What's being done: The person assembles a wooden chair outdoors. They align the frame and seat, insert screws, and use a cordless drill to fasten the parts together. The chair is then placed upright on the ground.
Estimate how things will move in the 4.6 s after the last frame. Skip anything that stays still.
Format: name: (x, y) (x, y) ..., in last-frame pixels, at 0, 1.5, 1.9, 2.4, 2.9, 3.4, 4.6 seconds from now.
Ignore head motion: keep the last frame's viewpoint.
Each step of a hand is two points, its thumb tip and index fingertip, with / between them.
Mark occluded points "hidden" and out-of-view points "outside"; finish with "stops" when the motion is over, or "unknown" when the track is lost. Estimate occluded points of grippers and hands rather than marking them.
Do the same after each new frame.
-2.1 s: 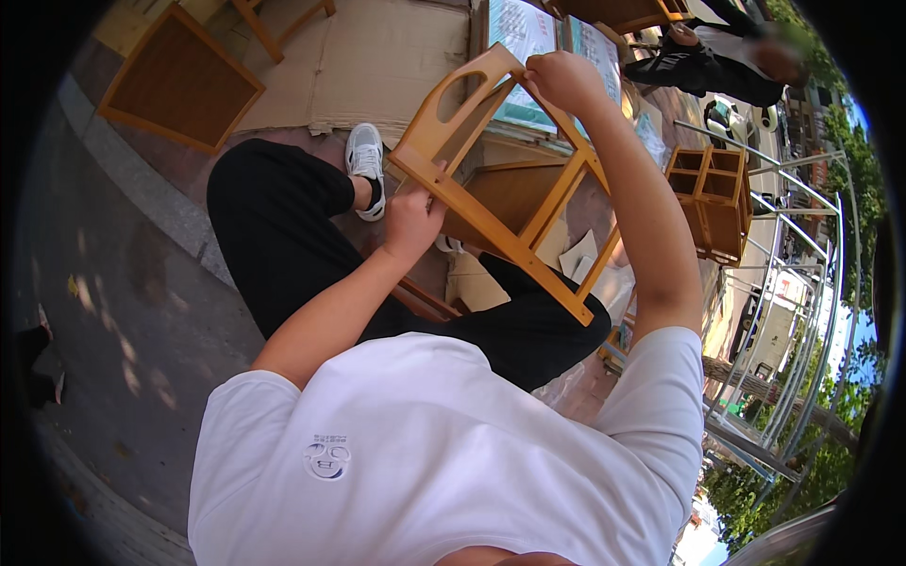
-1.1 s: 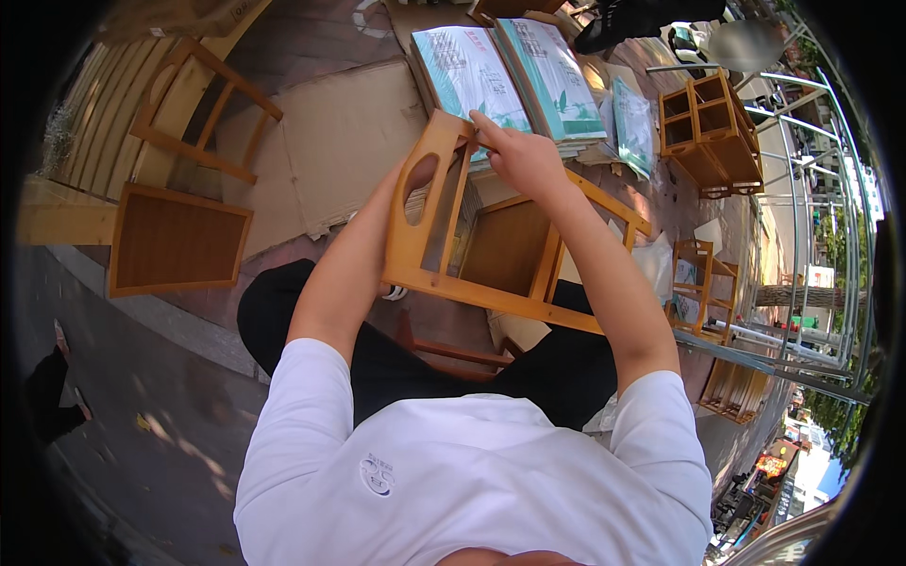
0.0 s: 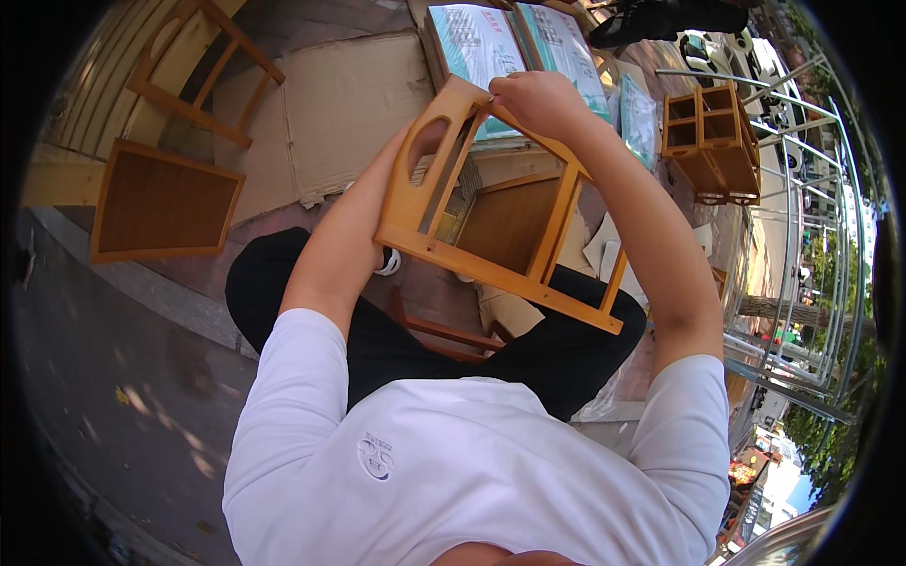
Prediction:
left hand: (487, 107)/(485, 118) (495, 105)/(496, 109) (468, 96)/(475, 97) (342, 145)/(344, 137) (394, 227)/(427, 230) (419, 229)/(435, 231) (419, 233)/(440, 231)
right hand: (499, 102)/(505, 96) (501, 101)/(509, 95) (491, 97)/(503, 92) (490, 85)/(500, 90) (511, 214)/(494, 206) (514, 242)/(491, 239) (439, 250)/(441, 237)

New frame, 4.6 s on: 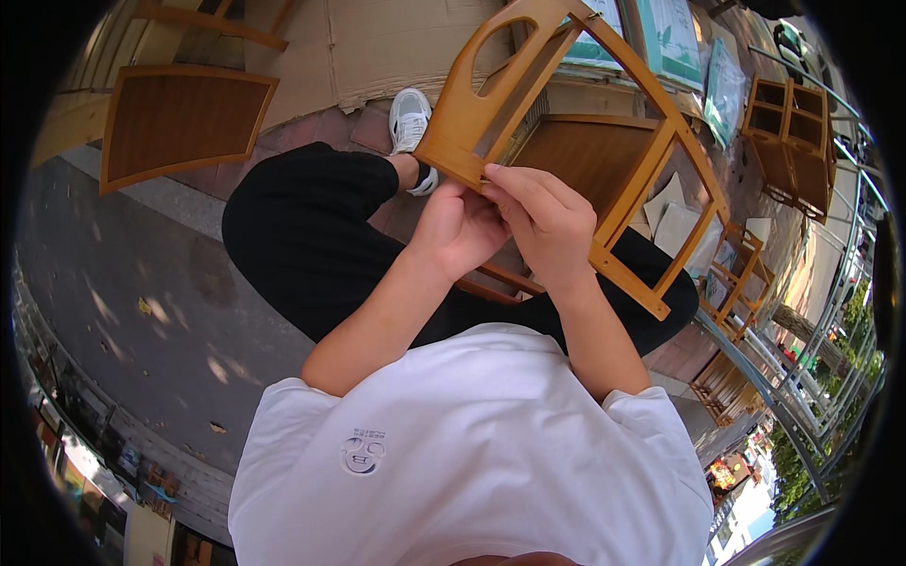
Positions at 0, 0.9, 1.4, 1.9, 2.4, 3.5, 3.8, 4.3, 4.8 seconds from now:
wooden frame assembly with handle cutout: (573, 149) (579, 140) (593, 144) (585, 145) (588, 145) (591, 137) stops
brown wooden framed panel: (185, 125) (185, 125) (185, 125) (185, 125) (185, 125) (185, 125) (185, 109) hidden (858, 384)
left hand: (471, 158)/(498, 161) (474, 155)/(497, 155) (450, 144)/(477, 144) (442, 140)/(470, 144) (452, 139)/(483, 137) (142, 141)/(140, 133) (133, 136)/(114, 143) unknown
right hand: (494, 187)/(499, 172) (491, 184)/(480, 173) (478, 185)/(474, 171) (466, 176)/(470, 167) (450, 163)/(453, 158) (604, 298)/(599, 287) (581, 339)/(574, 327) (581, 355)/(565, 358) (798, 538)/(807, 494)

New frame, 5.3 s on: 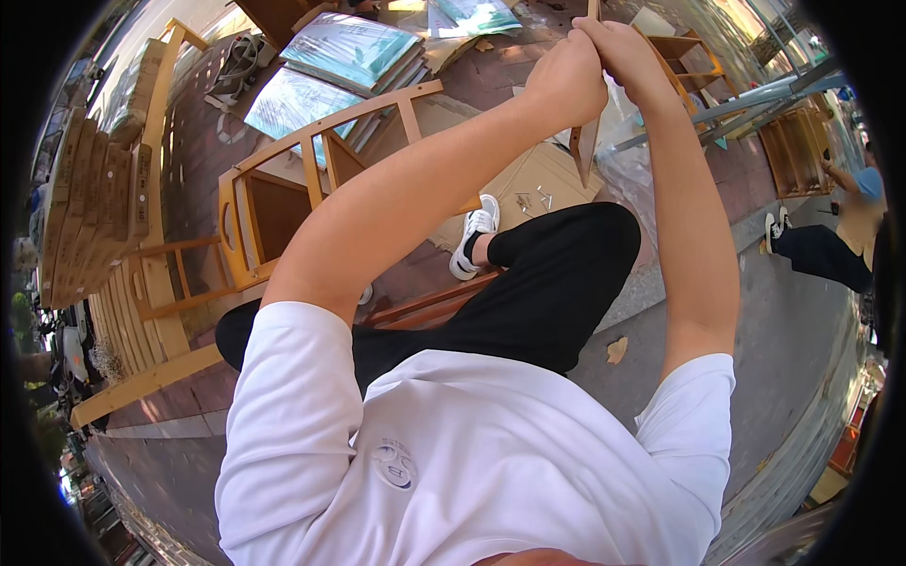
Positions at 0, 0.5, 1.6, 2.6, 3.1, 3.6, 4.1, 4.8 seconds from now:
brown wooden framed panel: (586, 120) (501, 140) (435, 148) (431, 146) stops
left hand: (599, 76)/(584, 52) (419, 145)/(420, 152) (407, 140)/(412, 147) (453, 211)/(448, 182) stops
right hand: (577, 21)/(579, 47) (521, 102)/(516, 116) (418, 123)/(426, 134) stops

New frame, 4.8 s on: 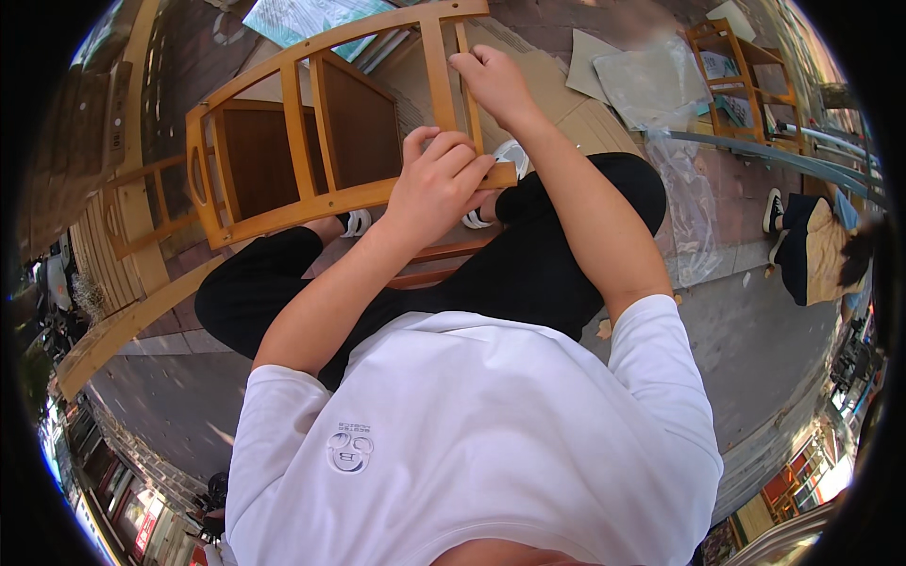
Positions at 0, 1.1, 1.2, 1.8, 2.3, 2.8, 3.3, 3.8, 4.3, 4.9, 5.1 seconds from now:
wooden frame assembly with handle cutout: (323, 130) (327, 124) (329, 124) (328, 127) (325, 125) (328, 125) (312, 121) (303, 124) (311, 126) (333, 125) (326, 122)
left hand: (482, 192)/(492, 162) (481, 185)/(491, 155) (482, 186)/(489, 156) (483, 186)/(495, 155) (489, 180)/(496, 154) (482, 186)/(490, 148) (481, 174)/(497, 111) (491, 178)/(510, 115) (475, 135)/(478, 104) (458, 28)/(450, 21) (463, 16)/(457, 27)
right hand: (453, 56)/(467, 76) (571, 119)/(547, 114) (569, 117)/(546, 117) (561, 140)/(538, 136) (500, 174)/(502, 161) (498, 188)/(491, 177) (493, 171)/(500, 166) (501, 163)/(497, 156) (631, 165)/(624, 152) (582, 143)/(585, 145) (573, 137)/(581, 125)

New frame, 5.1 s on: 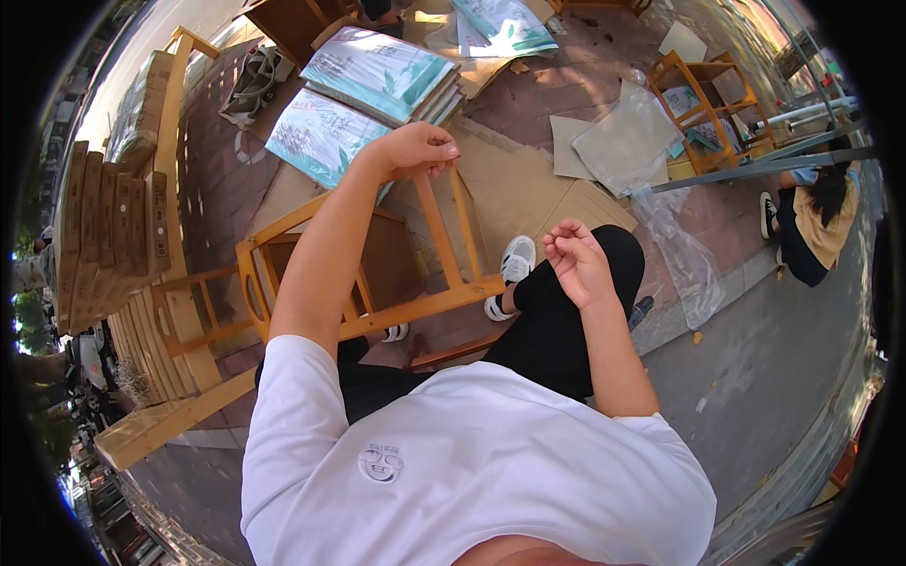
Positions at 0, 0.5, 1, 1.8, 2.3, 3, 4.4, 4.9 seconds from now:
black cordless drill: (640, 310) (640, 310) (640, 310) (640, 310) (640, 310) (640, 310) (640, 310) (657, 302)
left hand: (458, 152)/(454, 162) (444, 144)/(451, 151) (442, 147)/(454, 153) (438, 149)/(447, 155) (434, 152)/(444, 156) (430, 161)/(433, 155) (396, 158)/(373, 160) (414, 198)/(401, 185)
right hand: (559, 238)/(564, 226) (488, 171)/(484, 161) (458, 137)/(455, 132) (443, 158)/(433, 155) (443, 157)/(442, 155) (436, 153)/(444, 145) (591, 337)/(609, 335) (645, 290)/(647, 293)

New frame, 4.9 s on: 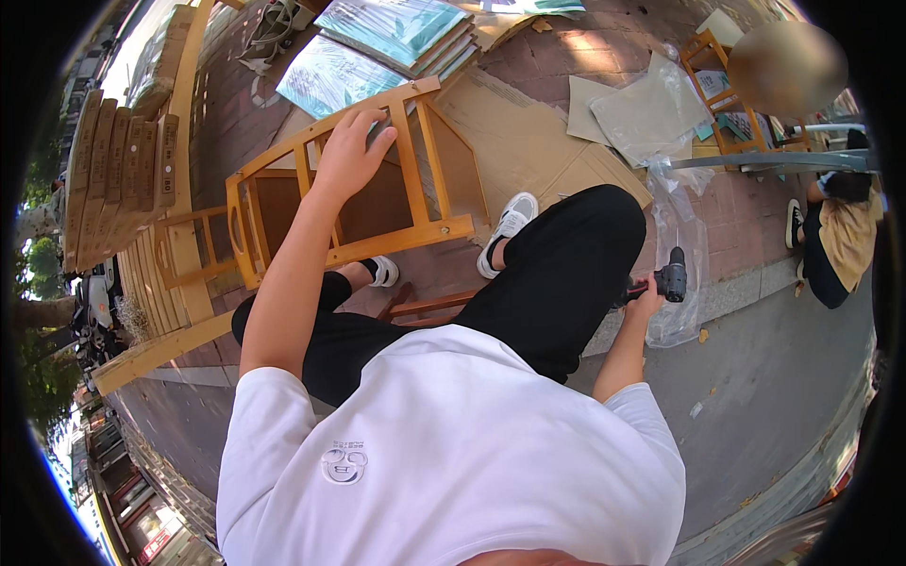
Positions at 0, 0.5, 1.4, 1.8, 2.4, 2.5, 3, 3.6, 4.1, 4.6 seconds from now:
black cordless drill: (660, 282) (722, 234) (569, 253) (482, 226) (490, 221) (491, 217) (497, 209) (477, 36) (497, 18) (489, 13)
left hand: (390, 129)/(380, 117) (435, 239)/(409, 234) unknown
right hand: (652, 271)/(654, 275) (703, 255)/(708, 245) (556, 293)/(555, 249) (519, 229)/(508, 203) (526, 258)/(527, 232) (526, 251)/(527, 228) (532, 241)/(532, 219) (482, 75)/(501, 68) (495, 46)/(511, 44) (494, 41)/(498, 34)

